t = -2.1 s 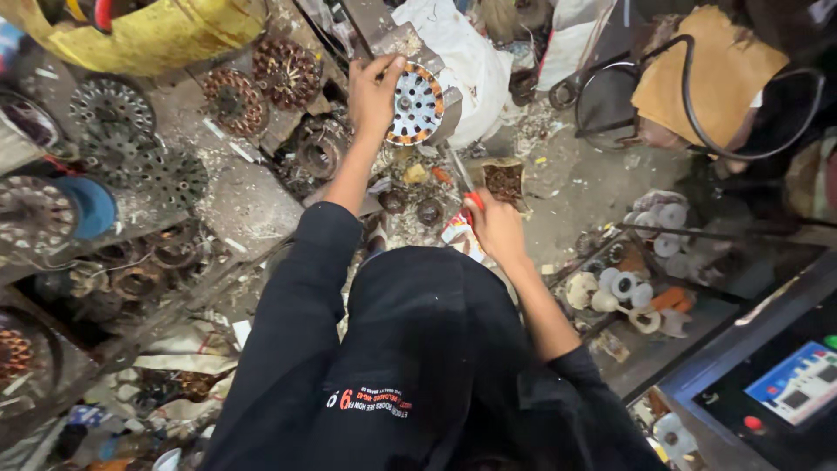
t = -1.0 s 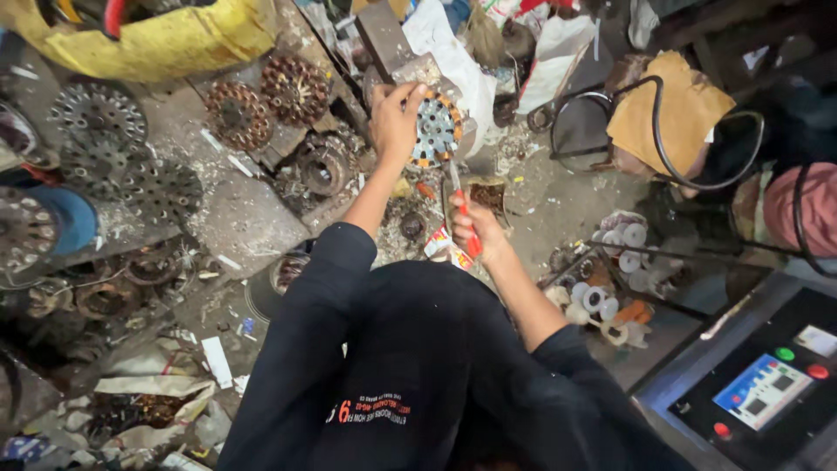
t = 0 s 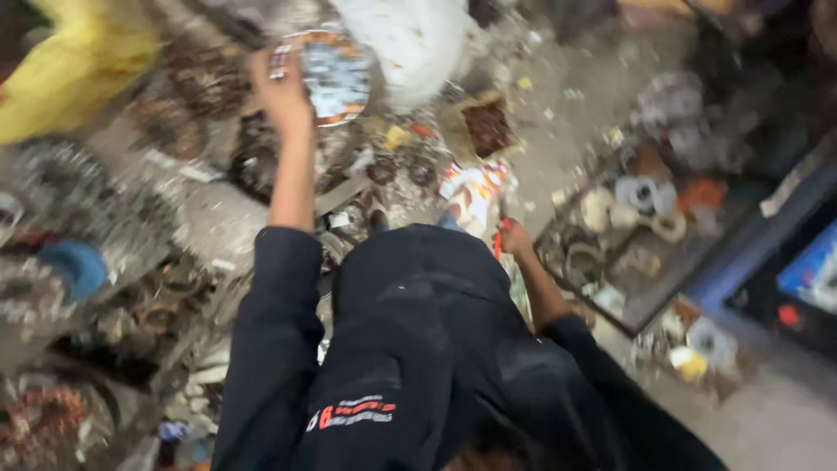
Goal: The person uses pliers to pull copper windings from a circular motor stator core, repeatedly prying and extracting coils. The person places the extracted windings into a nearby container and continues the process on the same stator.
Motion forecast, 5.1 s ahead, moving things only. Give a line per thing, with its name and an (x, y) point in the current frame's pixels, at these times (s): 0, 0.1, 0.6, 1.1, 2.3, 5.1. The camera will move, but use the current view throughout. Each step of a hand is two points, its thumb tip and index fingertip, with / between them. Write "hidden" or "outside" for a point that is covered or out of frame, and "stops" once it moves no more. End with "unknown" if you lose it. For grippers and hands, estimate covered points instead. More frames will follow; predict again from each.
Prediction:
red-handled pliers: (500, 235) (493, 197) (423, 137) (420, 134) (502, 179) hidden
round silver stator core: (327, 79) (332, 76) (346, 70) (353, 68) (320, 70) (324, 62)
left hand: (294, 33)/(276, 28) (307, 26)/(287, 24) (318, 19)/(311, 12) (323, 27)/(321, 22) (287, 19)/(283, 14) unknown
right hand: (489, 212)/(488, 218) (482, 194)/(482, 194) (424, 151)/(434, 146) (420, 136)/(421, 143) (487, 173)/(488, 181) (357, 103)/(360, 67)

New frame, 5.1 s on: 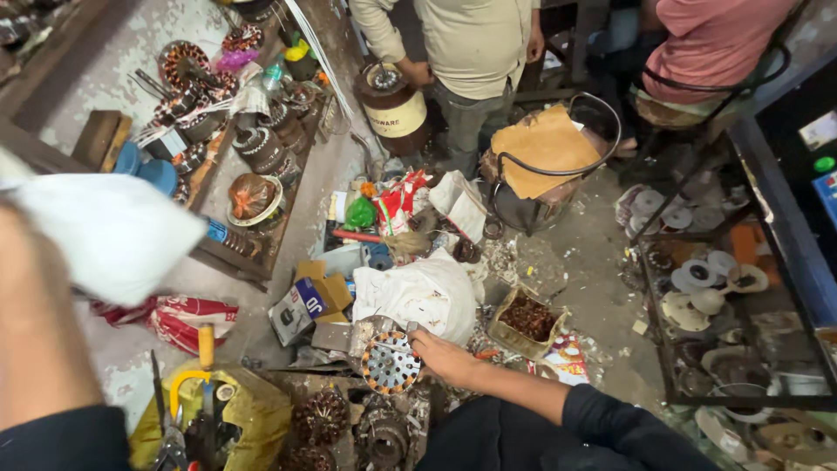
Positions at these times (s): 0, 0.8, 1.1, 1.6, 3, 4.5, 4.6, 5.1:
red-handled pliers: hidden hidden hidden hidden (574, 344) (475, 351) (473, 350) (463, 351)
round silver stator core: (391, 362) (375, 371) (378, 371) (386, 372) (395, 363) (406, 354) stops
small knotted white plastic bag: hidden (382, 135) (394, 131) (455, 47) hidden hidden hidden hidden
right hand: (424, 374)/(414, 350) (414, 380)/(398, 359) (411, 381)/(403, 362) (414, 385)/(407, 360) (563, 330)/(557, 334) (482, 359)/(482, 349) (483, 357)/(484, 346) (475, 361)/(474, 354)

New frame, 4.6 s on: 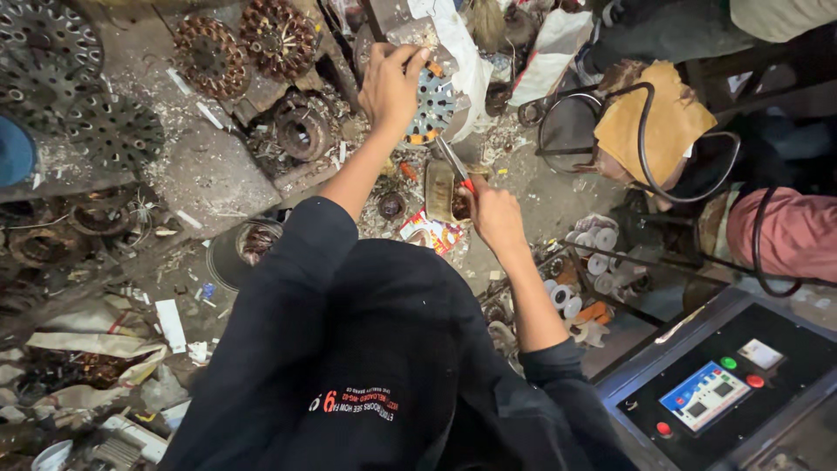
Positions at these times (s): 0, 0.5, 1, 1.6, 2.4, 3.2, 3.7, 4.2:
red-handled pliers: (463, 177) (449, 164) (425, 153) (456, 300) (455, 184) (445, 181) (439, 178) (441, 209)
round silver stator core: (421, 103) (420, 99) (416, 95) (386, 95) (419, 103) (419, 100) (409, 95) (399, 95)
left hand: (424, 54)/(416, 51) (422, 53)/(414, 53) (414, 45)/(405, 45) (381, 46)/(370, 45) (425, 59)/(416, 52) (424, 56)/(415, 51) (418, 54)/(408, 47) (406, 43)/(383, 34)
right hand: (464, 190)/(472, 184) (448, 181)/(452, 176) (419, 163)/(427, 155) (455, 273)/(458, 272) (453, 190)/(458, 194) (446, 179)/(439, 191) (437, 174)/(424, 168) (433, 215)/(441, 197)

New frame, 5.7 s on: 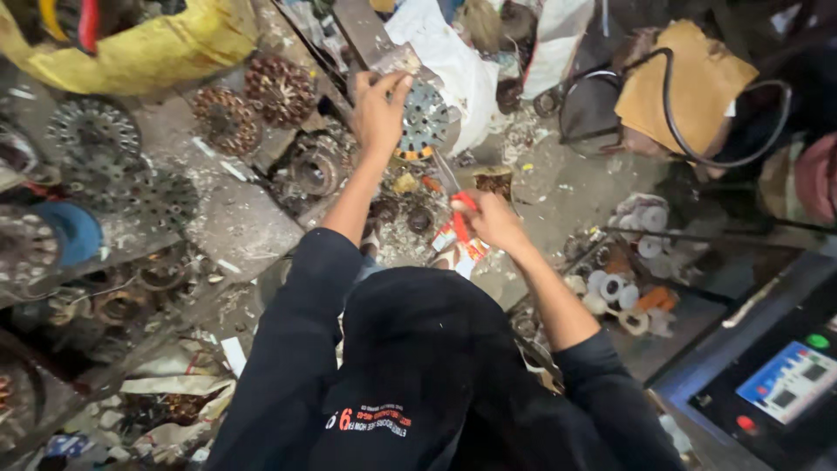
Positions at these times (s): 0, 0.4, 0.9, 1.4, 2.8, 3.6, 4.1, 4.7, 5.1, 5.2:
red-handled pliers: (456, 196) (463, 179) (448, 184) (422, 169) (461, 191) (440, 190) (484, 249) (466, 217) (462, 191) (461, 181)
round silver stator core: (415, 120) (412, 122) (411, 118) (407, 114) (409, 120) (410, 117) (389, 117) (402, 120) (411, 122) (413, 122)
left hand: (409, 81)/(402, 75) (407, 82)/(399, 76) (405, 76)/(398, 70) (401, 71)/(393, 64) (388, 77)/(385, 69) (388, 78)/(387, 71) (372, 68)/(360, 61) (393, 77)/(387, 67) (399, 80)/(395, 73) (399, 80)/(394, 74)
right hand: (456, 201)/(460, 201) (473, 195)/(476, 187) (446, 189)/(442, 197) (420, 187)/(423, 174) (459, 202)/(466, 198) (435, 183)/(424, 181) (471, 254)/(476, 250) (468, 222)/(471, 220) (466, 203)/(473, 199) (468, 201)/(472, 192)

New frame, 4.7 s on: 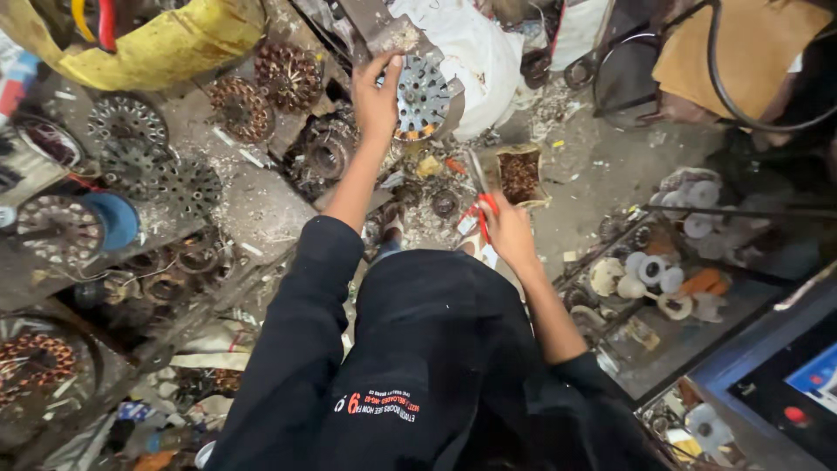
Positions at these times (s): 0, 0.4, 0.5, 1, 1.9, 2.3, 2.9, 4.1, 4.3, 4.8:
red-handled pliers: (483, 196) (476, 169) (476, 159) (461, 171) (517, 288) (482, 211) (477, 167) (492, 219) (514, 284) (477, 189)
round silver stator core: (412, 98) (421, 100) (423, 100) (421, 97) (389, 99) (409, 98) (421, 99) (402, 98) (391, 97) (411, 97)
left hand: (400, 53)/(394, 44) (406, 56)/(402, 49) (406, 56)/(402, 50) (406, 52)/(400, 46) (367, 60)/(365, 52) (396, 53)/(390, 43) (405, 58)/(401, 51) (383, 51)/(378, 40) (370, 62)/(365, 55) (397, 53)/(391, 41)
right hand: (485, 202)/(488, 199) (480, 181)/(488, 177) (483, 179)/(488, 170) (457, 168)/(448, 171) (508, 267)/(510, 266) (486, 207)/(487, 203) (482, 181)/(490, 176) (482, 220)/(485, 212) (509, 263)/(510, 265) (479, 197)/(485, 197)

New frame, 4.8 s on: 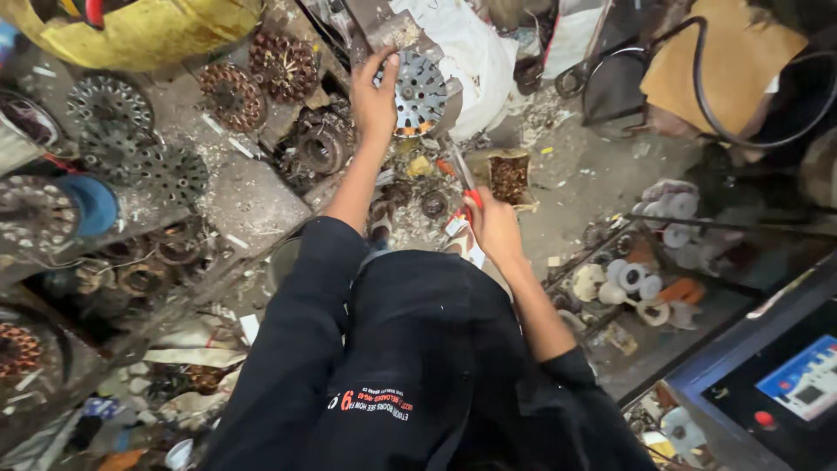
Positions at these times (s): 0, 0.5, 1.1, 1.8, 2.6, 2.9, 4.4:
red-handled pliers: (469, 190) (475, 163) (461, 169) (438, 180) (504, 300) (506, 229) (432, 174)
round silver stator core: (409, 94) (419, 96) (421, 94) (411, 95) (388, 93) (404, 95) (406, 96)
left hand: (397, 49)/(392, 37) (404, 55)/(402, 46) (405, 58)/(403, 48) (395, 63)/(391, 44) (364, 54)/(355, 45) (386, 44)/(371, 24) (392, 50)/(387, 46)
right hand: (471, 199)/(477, 198) (479, 183)/(487, 179) (478, 186)/(476, 179) (443, 174)/(423, 165) (501, 271)/(502, 263) (500, 227)/(498, 226) (434, 169)/(420, 168)

